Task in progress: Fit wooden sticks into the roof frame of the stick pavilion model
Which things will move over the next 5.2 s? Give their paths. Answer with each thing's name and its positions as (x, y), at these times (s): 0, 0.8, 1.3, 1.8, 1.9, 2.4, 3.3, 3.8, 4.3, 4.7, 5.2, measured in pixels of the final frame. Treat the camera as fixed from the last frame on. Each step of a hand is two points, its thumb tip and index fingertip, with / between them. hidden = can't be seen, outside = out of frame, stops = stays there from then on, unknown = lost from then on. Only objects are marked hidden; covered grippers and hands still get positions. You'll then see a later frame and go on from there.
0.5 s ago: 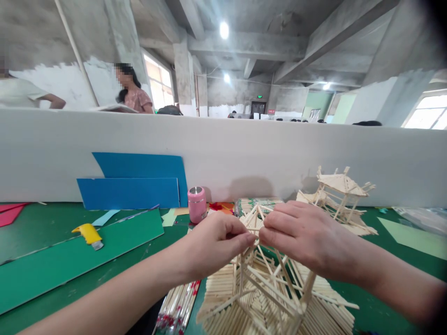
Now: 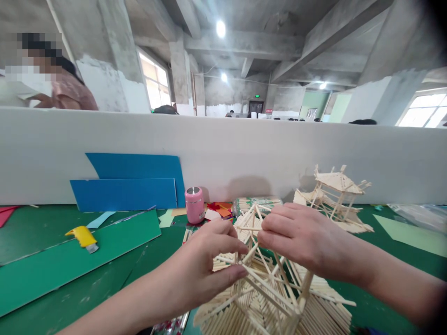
short wooden stick: (250, 254) (250, 253) (250, 254) (250, 255) (250, 254) (250, 255) (263, 247) (263, 246) (261, 246) (261, 246) (258, 248)
left hand: (250, 269)/(254, 259) (247, 270)/(251, 264) (247, 270)/(251, 266) (247, 270)/(251, 262) (247, 270)/(251, 264) (248, 273)/(252, 265) (253, 255)/(247, 270) (252, 254)/(245, 269) (253, 255)/(250, 269) (253, 255)/(248, 272) (249, 240)/(239, 265)
right hand: (268, 241)/(269, 245) (268, 241)/(268, 246) (270, 243)/(273, 249) (271, 245)/(273, 250) (271, 245)/(273, 250) (272, 247)/(271, 251) (284, 223)/(275, 224) (281, 241)/(272, 247) stops

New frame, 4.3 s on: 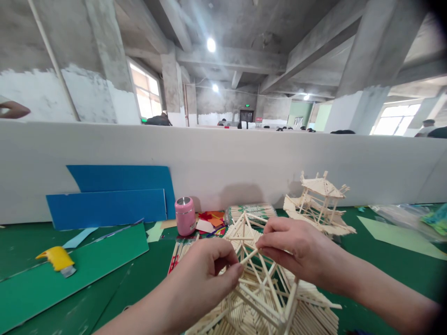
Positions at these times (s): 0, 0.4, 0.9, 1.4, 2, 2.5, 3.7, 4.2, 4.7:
short wooden stick: (249, 256) (249, 256) (246, 258) (245, 259) (245, 259) (245, 260) (253, 252) (259, 250) (250, 257)
left hand: (241, 266)/(238, 281) (241, 266)/(236, 284) (237, 250)/(227, 277) (231, 244)/(234, 255) (228, 236)/(231, 246) (231, 238)/(233, 249) (254, 247)/(253, 259) (260, 249)/(257, 262) (254, 238)/(239, 257)

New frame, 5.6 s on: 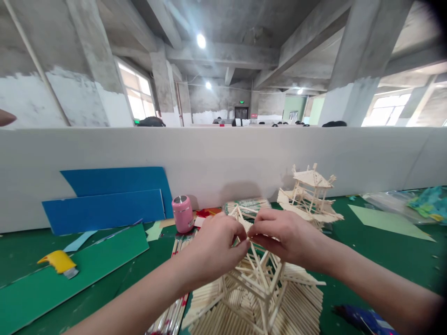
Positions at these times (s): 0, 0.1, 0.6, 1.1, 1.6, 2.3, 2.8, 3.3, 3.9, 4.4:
short wooden stick: (248, 240) (249, 240) (241, 247) (240, 248) (239, 249) (239, 248) (238, 249) (238, 249) (238, 250) (249, 244)
left hand: (248, 241)/(244, 254) (249, 241)/(246, 254) (245, 229)/(235, 251) (230, 253)/(234, 255) (228, 254)/(231, 260) (227, 255)/(229, 262) (227, 255)/(229, 260) (227, 255)/(230, 260) (222, 241)/(227, 253) (251, 245)/(246, 255)

